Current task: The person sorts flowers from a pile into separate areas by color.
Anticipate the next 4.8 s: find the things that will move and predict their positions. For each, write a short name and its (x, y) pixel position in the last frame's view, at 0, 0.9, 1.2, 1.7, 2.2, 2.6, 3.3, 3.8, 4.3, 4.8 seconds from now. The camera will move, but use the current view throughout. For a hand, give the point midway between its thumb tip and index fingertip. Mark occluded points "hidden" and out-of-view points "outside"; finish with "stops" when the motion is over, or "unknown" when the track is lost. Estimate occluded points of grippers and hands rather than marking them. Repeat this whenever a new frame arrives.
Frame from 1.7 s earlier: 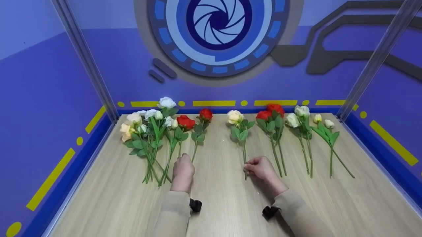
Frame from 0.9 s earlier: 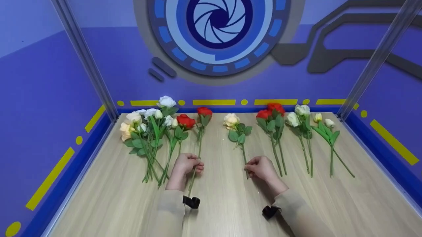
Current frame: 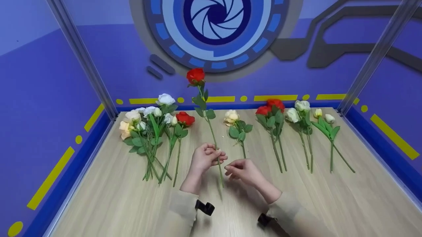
red rose with long stem: (207, 117) (230, 123) (250, 122) (272, 126) (276, 129) stops
red rose with wide bloom: (181, 134) (181, 134) (181, 134) (181, 134) (184, 135) (185, 138) (188, 136) (192, 126) (209, 122) (218, 125)
left hand: (222, 152) (221, 153) (196, 151) (180, 159) (184, 165) (192, 163) (195, 160) (203, 153) (221, 154) (229, 157)
right hand: (229, 170) (238, 169) (256, 165) (280, 164) (283, 167) (282, 170) (284, 169) (262, 160) (231, 170) (230, 174)

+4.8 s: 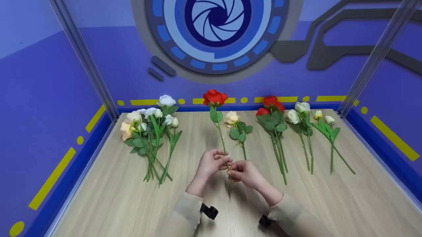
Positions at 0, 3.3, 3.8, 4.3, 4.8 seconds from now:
red rose with wide bloom: (219, 126) (265, 137) stops
peach rose with leaves: (139, 144) (139, 146) (139, 131) (172, 121) (209, 123)
cream peony with bare stem: (143, 134) (143, 134) (140, 133) (135, 146) (135, 146)
left hand: (230, 158) (160, 161) (162, 151) (183, 144) (219, 150)
right hand: (230, 175) (277, 175) (273, 170) (253, 161) (228, 168)

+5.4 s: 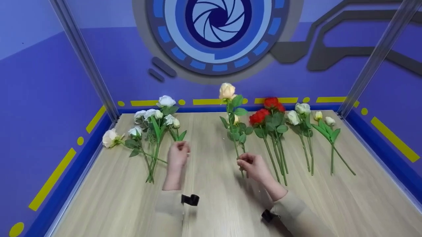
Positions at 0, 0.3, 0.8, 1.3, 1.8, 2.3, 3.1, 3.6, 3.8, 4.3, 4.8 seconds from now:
peach rose with leaves: (232, 123) (243, 124) (244, 132) (239, 134) stops
cream peony with bare stem: (133, 149) (133, 149) (140, 146) (141, 143) (150, 124) (170, 118) (215, 122) (229, 123) (235, 126) (235, 133) (235, 133)
left hand: (190, 146) (162, 152) (154, 158) (158, 153) (172, 146) (189, 145) (227, 155) (203, 151) (189, 153) (179, 162) (181, 155)
right hand: (240, 163) (248, 160) (251, 163) (247, 163) (247, 163) (242, 162) (227, 172) (239, 166) (245, 165) (248, 169) (249, 170)

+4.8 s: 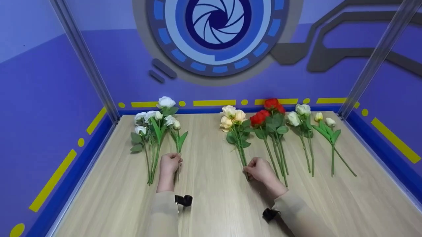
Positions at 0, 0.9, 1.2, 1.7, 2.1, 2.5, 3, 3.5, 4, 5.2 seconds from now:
white double-bloom flower stem: (173, 132) (182, 131) (191, 123) (210, 123) (212, 121) (211, 129) (210, 138) stops
white tulip: (179, 144) (184, 141) (183, 143) (183, 143) (183, 143) (183, 143) (183, 143) (182, 145) (186, 131) (224, 131)
left hand: (181, 156) (191, 151) (200, 148) (219, 152) (221, 155) (200, 153) (180, 161) (181, 167) (193, 152) (214, 149)
right hand: (249, 171) (247, 168) (241, 168) (223, 171) (217, 170) (214, 171) (214, 173) (216, 177) (217, 176) (232, 166)

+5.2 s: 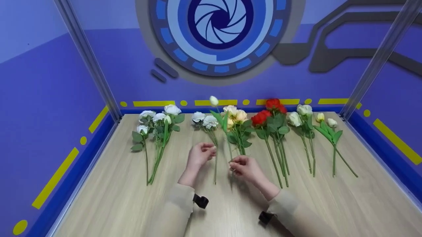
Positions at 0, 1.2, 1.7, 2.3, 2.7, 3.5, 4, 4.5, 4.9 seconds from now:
white tulip: (226, 130) (327, 136) stops
leafy white flower spray with bud: (157, 134) (157, 134) (157, 134) (156, 131) (155, 118) (193, 112) (205, 114) (206, 123) (207, 128)
left hand: (215, 149) (158, 154) (161, 160) (161, 153) (163, 144) (197, 142) (210, 146) (208, 150) (186, 148)
right hand: (233, 166) (323, 157) (321, 163) (322, 160) (307, 148) (230, 166) (211, 172) (213, 175) (213, 176)

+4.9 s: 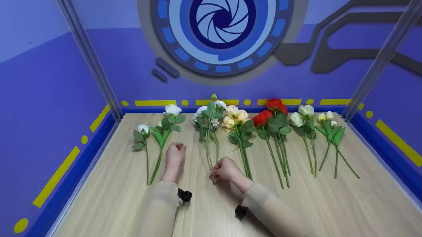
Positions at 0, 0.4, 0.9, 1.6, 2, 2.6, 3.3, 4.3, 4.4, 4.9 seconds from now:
white tulip: (162, 142) (162, 142) (162, 142) (162, 143) (174, 132) (207, 134) (258, 130) (340, 141) (340, 142) (337, 144)
left hand: (187, 148) (171, 150) (161, 155) (164, 159) (182, 148) (215, 150) (186, 151) (161, 160) (161, 160) (170, 164)
right hand: (214, 176) (212, 176) (213, 178) (217, 176) (213, 173) (214, 164) (264, 156) (334, 157) stops

